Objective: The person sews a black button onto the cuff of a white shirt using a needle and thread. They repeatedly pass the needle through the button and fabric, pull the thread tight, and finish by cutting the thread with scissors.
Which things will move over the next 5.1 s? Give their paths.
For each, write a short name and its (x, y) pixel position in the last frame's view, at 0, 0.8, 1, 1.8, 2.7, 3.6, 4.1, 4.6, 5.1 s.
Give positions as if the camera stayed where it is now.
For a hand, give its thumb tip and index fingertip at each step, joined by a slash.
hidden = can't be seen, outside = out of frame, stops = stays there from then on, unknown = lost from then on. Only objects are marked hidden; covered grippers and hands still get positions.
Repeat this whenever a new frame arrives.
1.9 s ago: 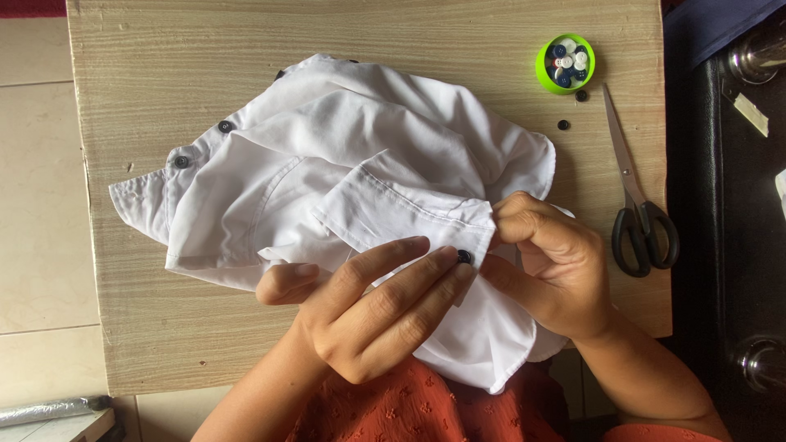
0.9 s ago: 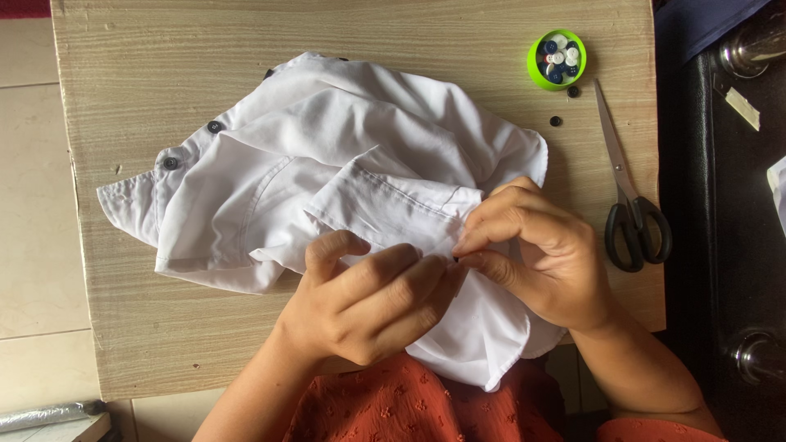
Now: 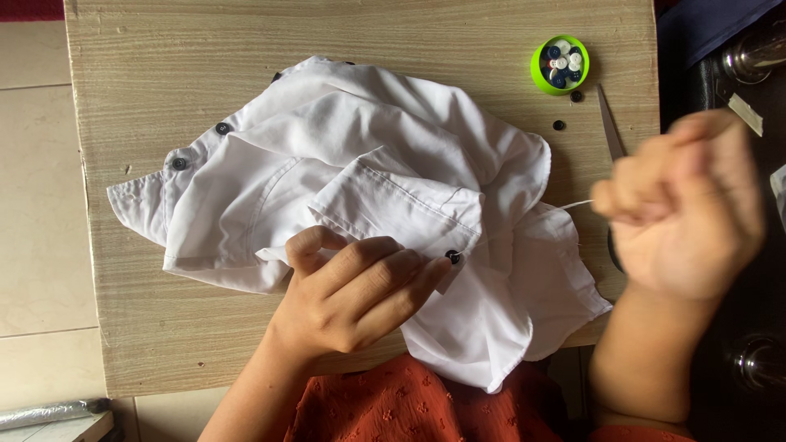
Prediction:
sewing needle with white thread: (597, 200) (464, 261) (461, 262) (454, 268) (450, 267) (448, 253) (446, 252) (555, 251) (634, 207)
left hand: (423, 273)/(437, 265) (412, 297)/(436, 274) (418, 289)/(439, 269) (418, 285)/(432, 263) (428, 273)/(420, 250) (422, 262)/(406, 243) (427, 271)/(414, 251) (418, 250)/(400, 244) (429, 266)/(409, 256)
right hand: (696, 164)/(677, 162) (476, 257)/(472, 253) (474, 257)/(471, 253) (467, 274)/(462, 262) (454, 267)/(461, 257) (454, 259)/(456, 241) (445, 255)/(450, 246) (537, 254)/(538, 242) outside/(772, 155)

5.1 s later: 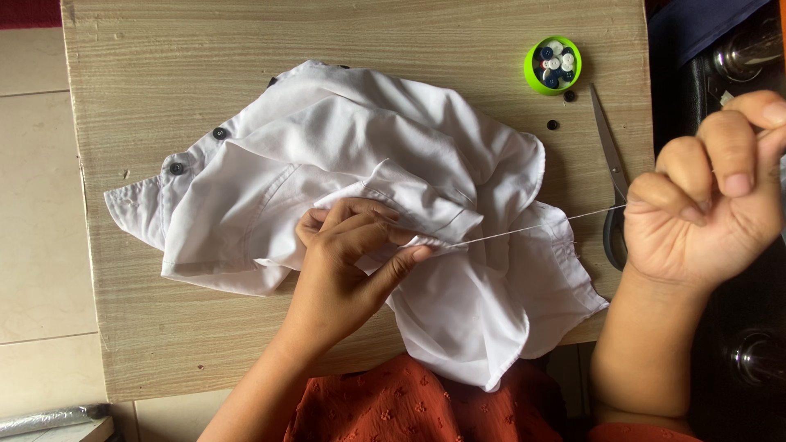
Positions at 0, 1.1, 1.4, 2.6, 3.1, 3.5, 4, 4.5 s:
black button: hidden (451, 270) (447, 276) (440, 279) (438, 280) (434, 289) (446, 291) (442, 287)
left hand: (426, 263)/(407, 253) (425, 277)/(438, 259) (411, 284)/(432, 273) (400, 296)/(417, 277) (413, 296)/(415, 275) (423, 302)/(424, 296) (407, 322)/(437, 289) (418, 311)/(427, 298)
right hand: (782, 133)/(763, 151) (492, 266)/(497, 238) (509, 278)/(492, 281) (470, 274)/(464, 254) (469, 270)/(465, 250) (465, 276)/(464, 257) (470, 283)/(454, 258) (500, 284)/(499, 255)

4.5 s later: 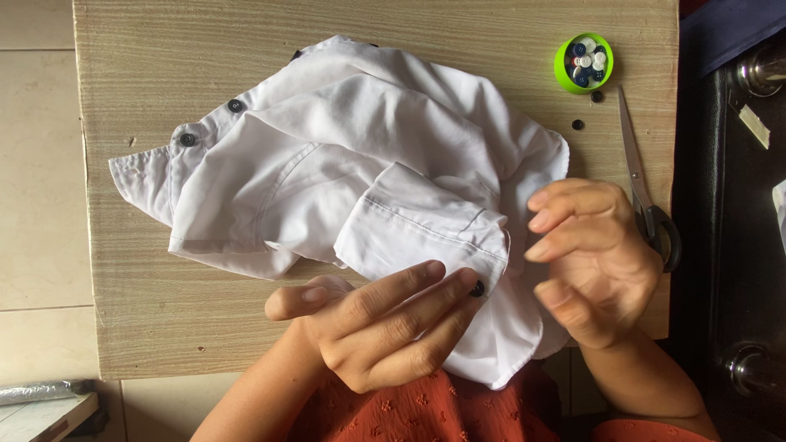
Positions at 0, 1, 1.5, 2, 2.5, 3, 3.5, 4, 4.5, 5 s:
sewing needle with white thread: hidden (674, 222) (504, 273) (491, 288) (486, 279) (459, 263) (612, 250) (675, 221) (497, 272) (469, 253)
left hand: (450, 312)/(459, 298) (421, 304)/(466, 276) (433, 319)/(465, 307) (433, 322)/(465, 303) (460, 289)/(469, 272) (446, 259)/(435, 242) (444, 249)/(437, 238) (453, 257)/(441, 237) (443, 240)/(428, 223) (447, 249)/(437, 229)
right hand: (539, 290)/(538, 259) outside (513, 269)/(523, 264) (498, 285)/(503, 277) (490, 284)/(492, 273) (484, 277)/(501, 243) (741, 222)/(717, 217) outside (515, 278)/(512, 271) (478, 268)/(495, 271)

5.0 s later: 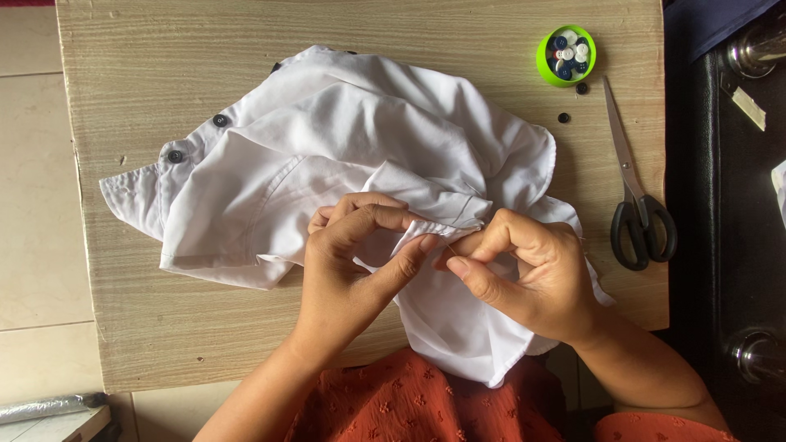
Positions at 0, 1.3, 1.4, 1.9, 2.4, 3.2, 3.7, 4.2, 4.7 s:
black button: hidden (441, 243) (439, 244) (444, 252) (446, 273) (445, 290) (445, 297) (448, 310) (444, 305)
left hand: (428, 250)/(417, 231) (430, 266)/(421, 250) (426, 264)/(419, 235) (415, 263)/(422, 254) (426, 279)/(426, 270) (417, 304)/(435, 299) (411, 307)/(433, 296) (400, 328)/(428, 313) (417, 329)/(425, 302)
right hand: (460, 266)/(476, 269) (455, 275)/(479, 281) (454, 275)/(471, 280) (456, 284)/(474, 284) (464, 281)/(457, 230) (461, 291)/(452, 258) (451, 297)/(465, 286) (459, 295)/(472, 289) (454, 298)/(462, 289)

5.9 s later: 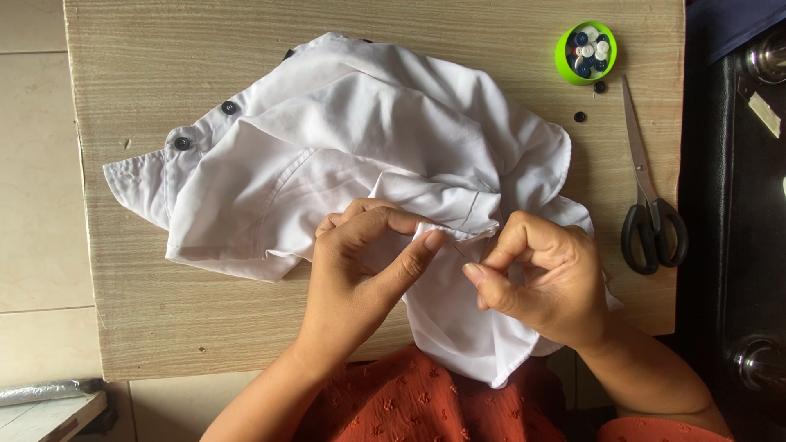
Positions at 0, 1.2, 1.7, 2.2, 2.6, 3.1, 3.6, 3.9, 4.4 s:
black button: hidden (473, 265) (469, 269) (456, 275) (458, 273) (460, 280) (470, 294) (466, 281) (461, 278)
sewing needle with white thread: (463, 257) hidden hidden hidden hidden hidden hidden (470, 281) (574, 250)
left hand: (438, 247)/(424, 237) (450, 287)/(452, 278) (440, 280)/(453, 254) (423, 296)/(430, 282) (437, 290)/(445, 276) (442, 303)/(456, 282) (440, 325)/(466, 309) (438, 306)/(457, 299) (437, 298)/(456, 287)
right hand: (477, 274)/(495, 279) (477, 270)/(474, 252) (477, 289)/(479, 260) (467, 297)/(483, 281) (473, 293)/(493, 282) (471, 293)/(488, 278) (471, 302)/(479, 273) (472, 290)/(477, 265) (627, 196)/(607, 215)

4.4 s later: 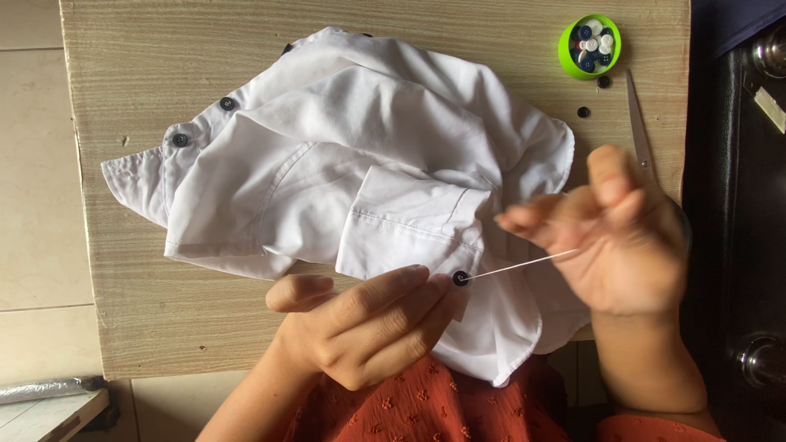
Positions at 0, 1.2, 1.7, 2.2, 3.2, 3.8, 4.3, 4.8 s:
black button: (461, 279) (459, 268) (458, 280) (455, 280) (451, 271) (451, 271) (445, 270) hidden
sewing needle with white thread: (577, 250) (655, 207) (594, 350) (477, 278) (465, 273) (465, 270) (458, 266) (453, 251)
left hand: (436, 300)/(456, 288) (433, 281)/(445, 275) (422, 291)/(442, 286) (421, 297)/(436, 280) (425, 292)/(437, 280) (415, 292)/(441, 267) (423, 279)/(435, 253) (425, 263)/(418, 242)
right hand: (632, 195)/(612, 214) (692, 180)/(728, 111) (707, 439)/outside (497, 279)/(509, 261) (484, 266)/(484, 257) (481, 268)/(485, 254) (474, 267)/(476, 253) (470, 256)/(460, 254)

